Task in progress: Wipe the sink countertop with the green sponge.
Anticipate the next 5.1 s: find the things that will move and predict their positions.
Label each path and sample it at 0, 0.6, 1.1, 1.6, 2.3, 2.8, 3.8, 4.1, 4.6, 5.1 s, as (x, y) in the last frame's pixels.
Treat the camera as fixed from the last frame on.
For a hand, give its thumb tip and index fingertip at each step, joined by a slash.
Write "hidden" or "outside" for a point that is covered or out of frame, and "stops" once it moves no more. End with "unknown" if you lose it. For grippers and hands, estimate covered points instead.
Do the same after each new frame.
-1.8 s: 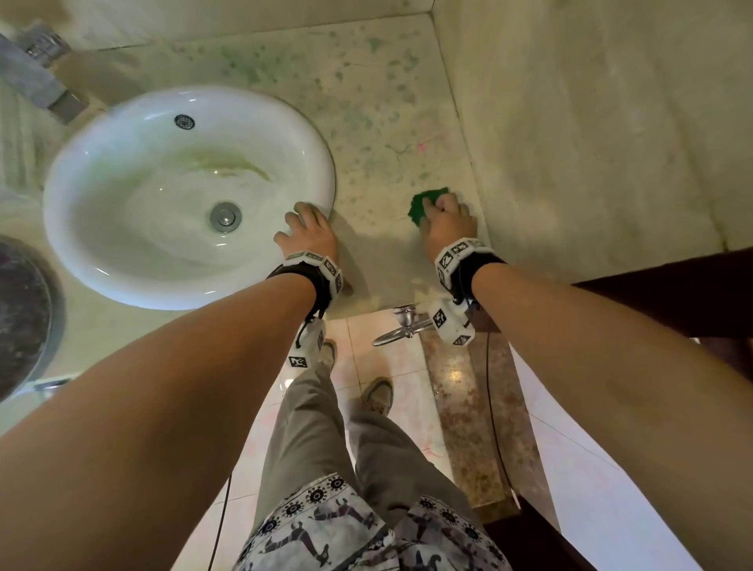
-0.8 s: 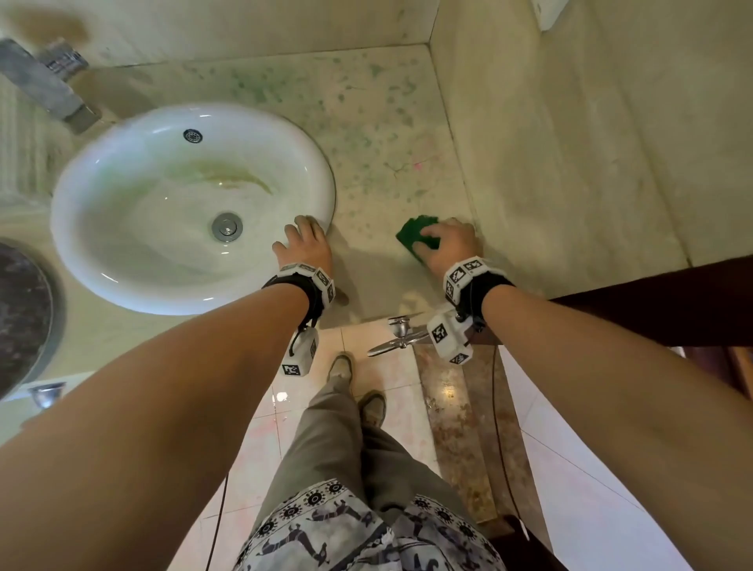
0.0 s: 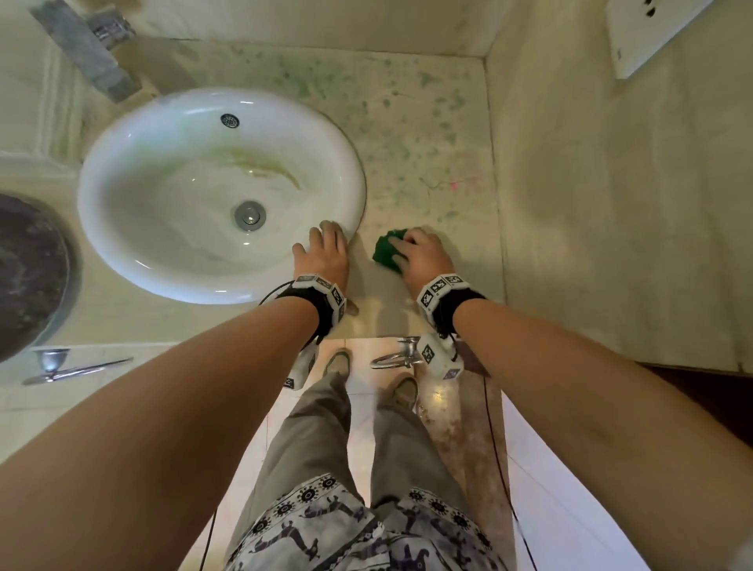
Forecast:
green sponge: (391, 248) (360, 261) (375, 204) (360, 264) (460, 222) (413, 257) (458, 200) (439, 227) (466, 173) (423, 217)
left hand: (360, 318)/(327, 230) (344, 286)/(327, 226) (349, 304)/(328, 227) (357, 308)/(330, 225) (357, 316)/(328, 226) (357, 290)/(334, 228) (375, 265)/(351, 172) (370, 258)/(348, 171) (365, 233)/(346, 171) (375, 264)/(348, 171)
right hand: (397, 258)/(392, 242) (368, 270)/(359, 255) (383, 208)/(378, 202) (364, 273)/(356, 256) (463, 227)/(470, 217) (416, 273)/(414, 250) (459, 210)/(463, 193) (445, 240)/(436, 222) (463, 189)/(472, 168) (431, 228)/(419, 213)

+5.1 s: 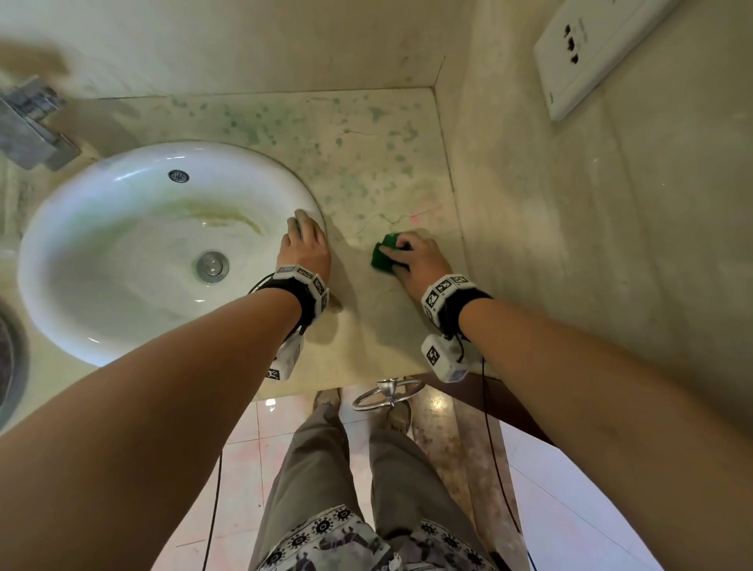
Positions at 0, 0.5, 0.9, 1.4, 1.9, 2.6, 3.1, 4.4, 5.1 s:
green sponge: (388, 253) (405, 206) (374, 262) (388, 203) (397, 235) (363, 257) (351, 218) (347, 227) (331, 203)
left hand: (344, 308)/(306, 217) (340, 308)/(305, 218) (341, 307)/(306, 216) (335, 295)/(305, 217) (336, 295)/(306, 217) (340, 303)/(306, 217) (343, 308)/(306, 218) (330, 272)/(306, 215) (317, 254)/(286, 169)
right hand: (397, 264)/(384, 250) (404, 213)/(406, 205) (384, 272)/(373, 260) (392, 212)/(391, 198) (404, 243)/(399, 227) (376, 264)/(361, 253) (356, 228)/(348, 211) (354, 238)/(342, 222) (328, 207)/(330, 203)

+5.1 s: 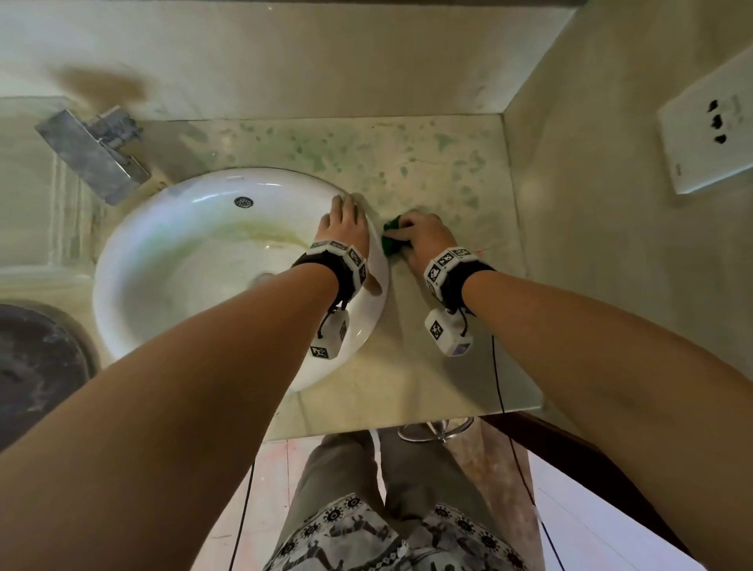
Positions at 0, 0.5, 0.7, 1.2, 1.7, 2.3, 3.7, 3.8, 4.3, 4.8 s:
green sponge: (394, 235) (388, 232) (397, 258) (412, 229) (402, 219) (461, 216) (476, 185) (470, 180) (432, 199) (425, 214)
left hand: (382, 292)/(353, 202) (378, 291)/(347, 203) (380, 293)/(349, 202) (384, 293)/(352, 203) (385, 292)/(354, 203) (383, 295)/(353, 202) (377, 294)/(352, 202) (377, 292)/(351, 203) (380, 294)/(352, 203) (379, 264)/(351, 209)
right hand: (392, 241)/(392, 235) (384, 238)/(390, 235) (396, 267)/(398, 261) (412, 237)/(410, 230) (409, 225)/(402, 211) (457, 226)/(461, 220) (478, 184)/(484, 185) (470, 181)/(472, 175) (436, 212)/(431, 196) (429, 223)/(428, 210)

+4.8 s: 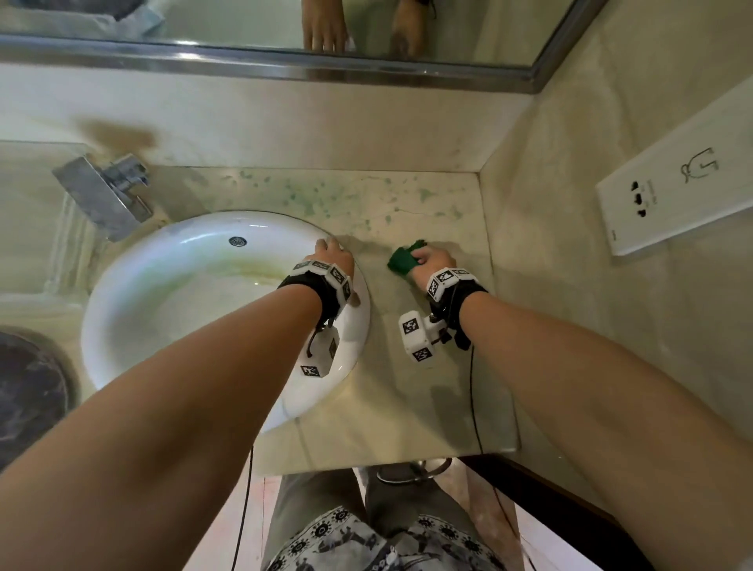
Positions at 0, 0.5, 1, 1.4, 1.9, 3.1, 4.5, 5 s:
green sponge: (406, 259) (413, 247) (407, 239) (414, 246) (404, 238) (436, 244) (466, 194) (418, 195)
left hand: (360, 304)/(338, 251) (409, 267)/(410, 221) (408, 228)/(401, 229) (405, 246)/(401, 240) (388, 219)/(391, 239) (375, 284)/(373, 211) stops
right hand: (409, 268)/(409, 255) (414, 259)/(404, 234) (418, 224)/(418, 219) (428, 229)/(429, 226) (398, 247)/(397, 235) (443, 256)/(439, 241) (456, 212)/(474, 190) (418, 200)/(425, 190)

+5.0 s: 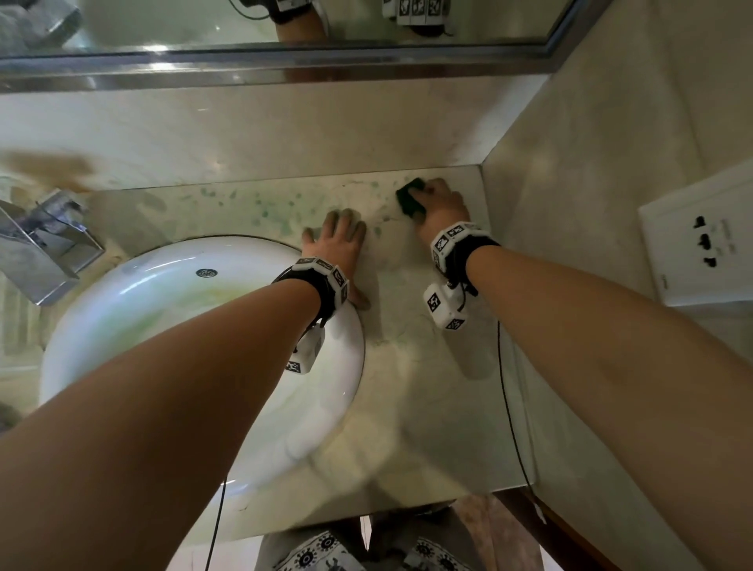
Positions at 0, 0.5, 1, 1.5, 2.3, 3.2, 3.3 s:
green sponge: (412, 198) (427, 190) (381, 204) (388, 270) (412, 265) (344, 264) (339, 259)
left hand: (366, 311)/(360, 223) (366, 310)/(360, 222) (367, 311)/(360, 222) (364, 307)/(358, 224) (330, 274)/(308, 208) (324, 285)/(307, 211) (324, 286)/(307, 213)
right hand: (412, 206)/(420, 191) (431, 203)/(427, 180) (395, 219)/(379, 201) (394, 287)/(384, 265) (407, 272)/(419, 250) (355, 273)/(339, 259) (349, 264)/(332, 252)

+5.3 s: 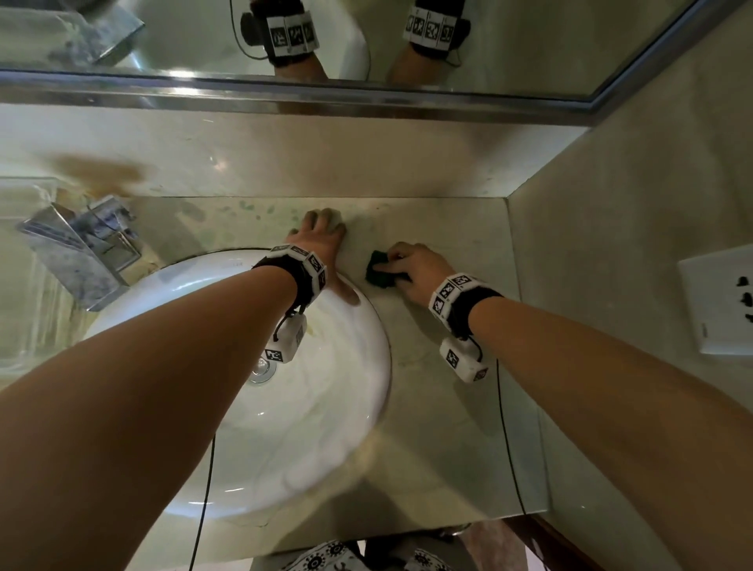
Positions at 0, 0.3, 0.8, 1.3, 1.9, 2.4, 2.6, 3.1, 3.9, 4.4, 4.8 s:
green sponge: (382, 270) (407, 212) (388, 250) (398, 255) (359, 257) (313, 261) (353, 242) (396, 221) (342, 212) (342, 229) (392, 260)
left hand: (356, 305)/(343, 231) (375, 303)/(363, 227) (380, 302)/(363, 227) (380, 269)/(385, 222) (350, 262)/(341, 241) (292, 275)/(281, 261) (266, 269)/(245, 254) (268, 255)/(216, 220) stops
right hand: (396, 278)/(376, 267) (407, 224)/(415, 215) (389, 268)/(379, 245) (410, 253)/(399, 243) (355, 270)/(351, 250) (332, 267)/(314, 254) (364, 249)/(353, 230) (398, 240)/(399, 219) (341, 212)/(351, 200) (347, 237)/(350, 210) (397, 265)/(405, 247)

